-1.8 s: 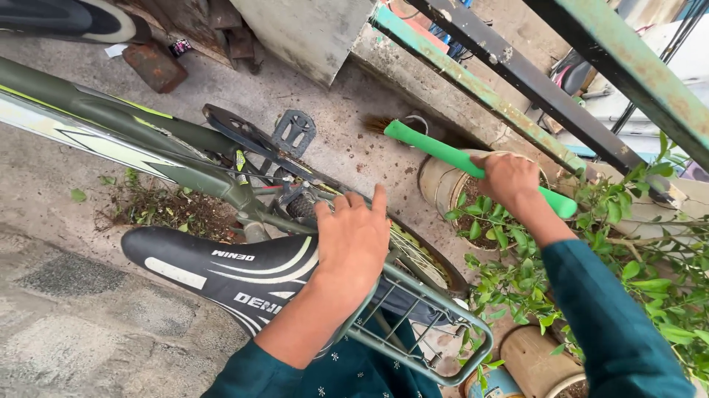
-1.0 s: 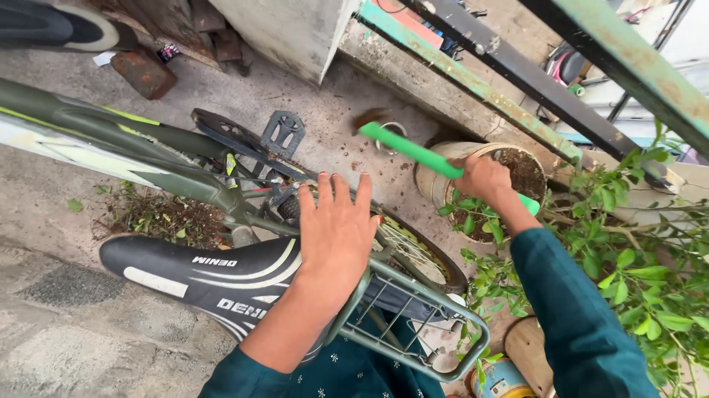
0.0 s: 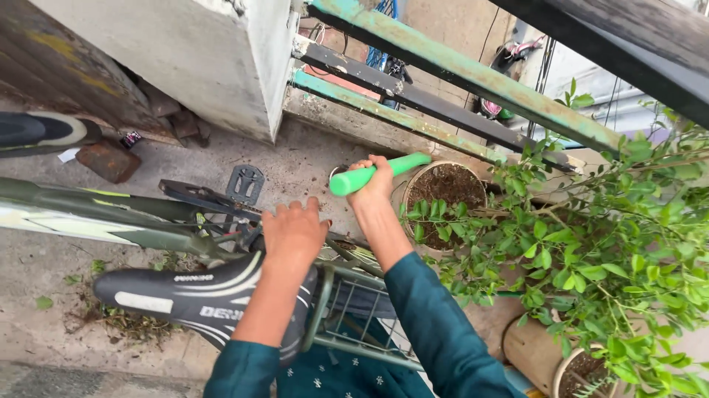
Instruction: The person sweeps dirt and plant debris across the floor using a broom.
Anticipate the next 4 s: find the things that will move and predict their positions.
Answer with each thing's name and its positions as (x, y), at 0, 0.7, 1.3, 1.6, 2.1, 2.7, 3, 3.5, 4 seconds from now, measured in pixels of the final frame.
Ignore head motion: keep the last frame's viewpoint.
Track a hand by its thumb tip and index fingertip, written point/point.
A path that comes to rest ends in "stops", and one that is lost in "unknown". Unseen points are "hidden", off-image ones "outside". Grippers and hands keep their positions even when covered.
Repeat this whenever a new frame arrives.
green-handled broom: (390, 168) (431, 143) (367, 162) (366, 193) (365, 173) (400, 203) (376, 193) (387, 189) (383, 217)
dark green bicycle: (208, 248) (184, 230) (196, 232) (196, 237) (199, 236) (198, 249) (204, 244) (206, 241) (212, 240)
left hand: (328, 226)/(311, 207) (316, 218)/(304, 171) (300, 206)/(302, 162) (309, 201)/(302, 161) (313, 205)/(305, 163) (317, 214)/(304, 174) (325, 222)/(307, 168) (329, 224)/(305, 176) (329, 216)/(305, 189)
right hand: (371, 155)/(373, 163) (410, 133)/(416, 141) (360, 169)/(359, 177) (368, 208)/(366, 219) (351, 197)/(355, 190) (406, 244)/(412, 218) (374, 224)/(377, 207) (396, 237)/(401, 197) (407, 260)/(403, 215)

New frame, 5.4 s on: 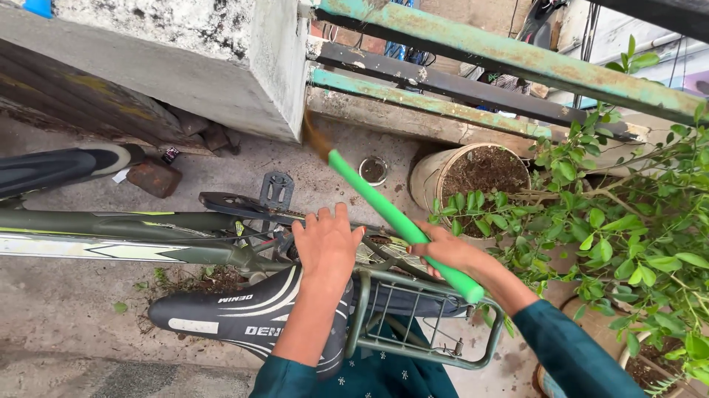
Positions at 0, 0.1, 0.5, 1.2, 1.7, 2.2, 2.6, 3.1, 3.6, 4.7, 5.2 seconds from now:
green-handled broom: (388, 212) (390, 224) (419, 204) (409, 218) (374, 214) (410, 223) (397, 218) (414, 190) (409, 211) (368, 183) (413, 197)
dark green bicycle: (244, 258) (240, 258) (237, 249) (237, 250) (238, 245) (237, 247) (239, 244) (238, 251) (234, 252) (244, 248) (244, 256)
small white cup of soil: (373, 170) (373, 170) (373, 170) (373, 170) (323, 167) (273, 170) stops
left hand: (361, 232)/(339, 213) (360, 231)/(338, 212) (360, 232)/(338, 214) (363, 236)/(340, 219) (363, 238)/(341, 217) (362, 239)/(340, 220) (363, 237)/(341, 218) (364, 240)/(342, 222) (364, 244)/(341, 223) (357, 253)/(343, 218) (343, 232)/(316, 220)
right hand: (410, 248)/(409, 222) (416, 258)/(409, 238) (419, 219)/(422, 223) (416, 247)/(416, 233) (395, 247)/(390, 225) (409, 234)/(409, 240) (420, 252)/(416, 238) (407, 200)/(408, 204) (419, 241)/(418, 238) (398, 214)/(391, 190) (419, 237)/(419, 218)

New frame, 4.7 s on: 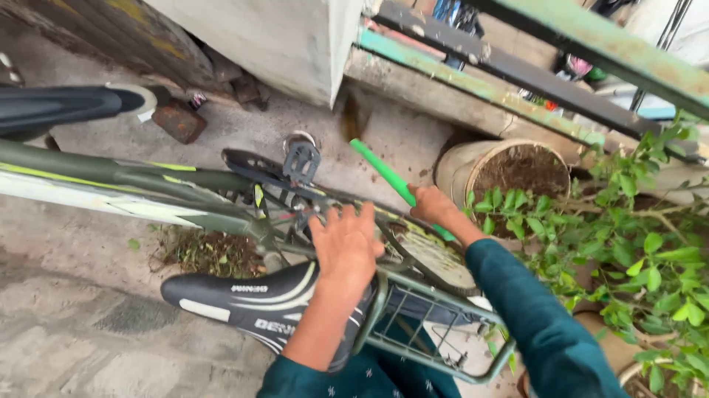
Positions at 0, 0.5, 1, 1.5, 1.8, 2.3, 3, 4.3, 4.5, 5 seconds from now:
green-handled broom: (388, 175) (435, 193) (413, 202) (392, 222) (403, 191) (412, 187) (441, 210) (419, 195) (437, 190) (440, 186)
dark green bicycle: (258, 232) (257, 241) (264, 244) (249, 237) (245, 238) (246, 236) (249, 238) (249, 242) (252, 243) (254, 236)
left hand: (375, 248)/(364, 210) (363, 225)/(335, 209) (364, 220)/(336, 211) (356, 217)/(329, 207) (352, 219)/(326, 209) (353, 216)/(327, 206) (350, 223)/(327, 214) (358, 227)/(333, 216) (357, 230)/(333, 217) (364, 225)/(340, 212)
right hand: (416, 209)/(411, 184) (436, 236)/(438, 215) (444, 245)/(437, 214) (415, 247)/(408, 226) (471, 210)/(443, 192) (451, 190)/(441, 183) (479, 207)/(470, 202) (466, 217)/(444, 194) (484, 208)/(458, 188) (486, 207)/(471, 188)

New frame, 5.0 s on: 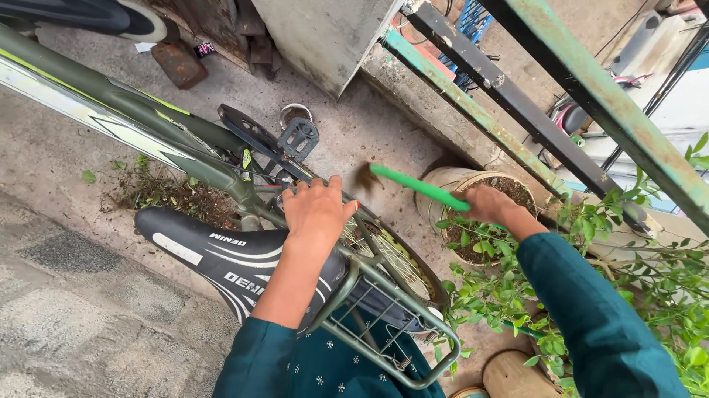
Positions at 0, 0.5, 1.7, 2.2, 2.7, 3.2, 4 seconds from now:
green-handled broom: (427, 190) (439, 191) (367, 187) (397, 167) (401, 182) (334, 199) (343, 185)
dark green bicycle: (241, 192) (232, 197) (232, 198) (239, 199) (233, 200) (235, 201) (219, 205)
left hand: (354, 206)/(333, 188) (344, 208)/(321, 175) (331, 208)/(305, 201) (334, 209)/(309, 202) (328, 210)/(302, 200) (332, 212)/(308, 199) (328, 217)/(304, 205)
right hand: (464, 219)/(454, 199) (445, 219)/(450, 209) (402, 232)/(397, 199) (408, 213)/(415, 184) (413, 238)/(420, 205) (365, 248)/(360, 214) (377, 228)/(369, 195)

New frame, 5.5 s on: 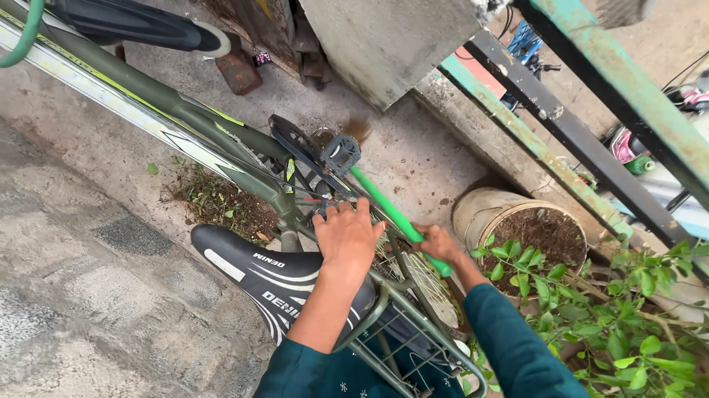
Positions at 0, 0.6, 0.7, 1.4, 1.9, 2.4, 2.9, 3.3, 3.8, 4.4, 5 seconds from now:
green-handled broom: (387, 206) (404, 184) (393, 194) (389, 177) (381, 181) (386, 185) (394, 196) (454, 216) (523, 261) outside outside
dark green bicycle: (282, 205) (287, 198) (287, 199) (287, 198) (284, 201) (286, 204) (289, 203) (284, 202) (298, 179) (279, 201) (292, 191)
left hand: (381, 225)/(359, 210) (386, 224)/(362, 207) (386, 224)/(363, 205) (385, 225)/(362, 208) (387, 227)/(363, 207) (388, 226)/(364, 208) (393, 226)/(370, 208) (400, 222)/(376, 203) (432, 190)/(399, 190) (425, 283)/(409, 279) (439, 257)/(421, 227)
right hand: (414, 246)/(413, 220) (423, 233)/(427, 206) (421, 235)/(420, 205) (424, 228)/(418, 196) (420, 227)/(411, 195) (412, 223)/(409, 194) (415, 232)/(421, 205) (481, 271)/(479, 239) (566, 296)/(511, 270) outside outside

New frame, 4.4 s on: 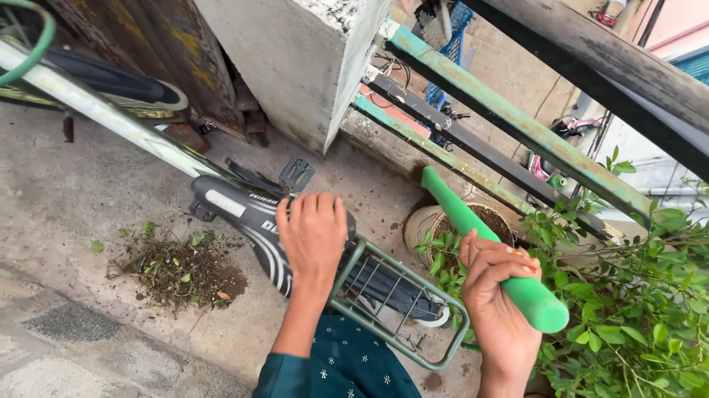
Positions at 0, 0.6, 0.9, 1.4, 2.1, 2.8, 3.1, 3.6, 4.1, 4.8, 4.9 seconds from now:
green-handled broom: (465, 221) (420, 292) (422, 299) (362, 351) (198, 397) (170, 397) (222, 365) (290, 333) (307, 319) (223, 333) (228, 332)
dark green bicycle: (238, 190) (253, 189) (256, 192) (278, 191) stops
clear plastic wrapper: hidden (273, 245) (273, 245) (273, 245) (273, 245) (273, 245) (273, 245) (273, 245) (273, 245) (158, 307) (157, 311)
left hand: (338, 199)/(327, 201) (358, 194)/(339, 175) (353, 209)/(337, 181) (349, 291)/(343, 255) outside outside/(223, 390) (244, 396)/(264, 388) (305, 365)/(309, 352) (308, 356)/(314, 345) (253, 380)/(265, 367) (255, 380)/(265, 366)
right hand: (534, 256)/(474, 222) (480, 342)/(445, 311) (477, 370)/(443, 325) outside/(368, 383) outside outside outside (301, 386)/(302, 375) (313, 352)/(318, 342) (250, 395)/(256, 362) (252, 394)/(258, 364)

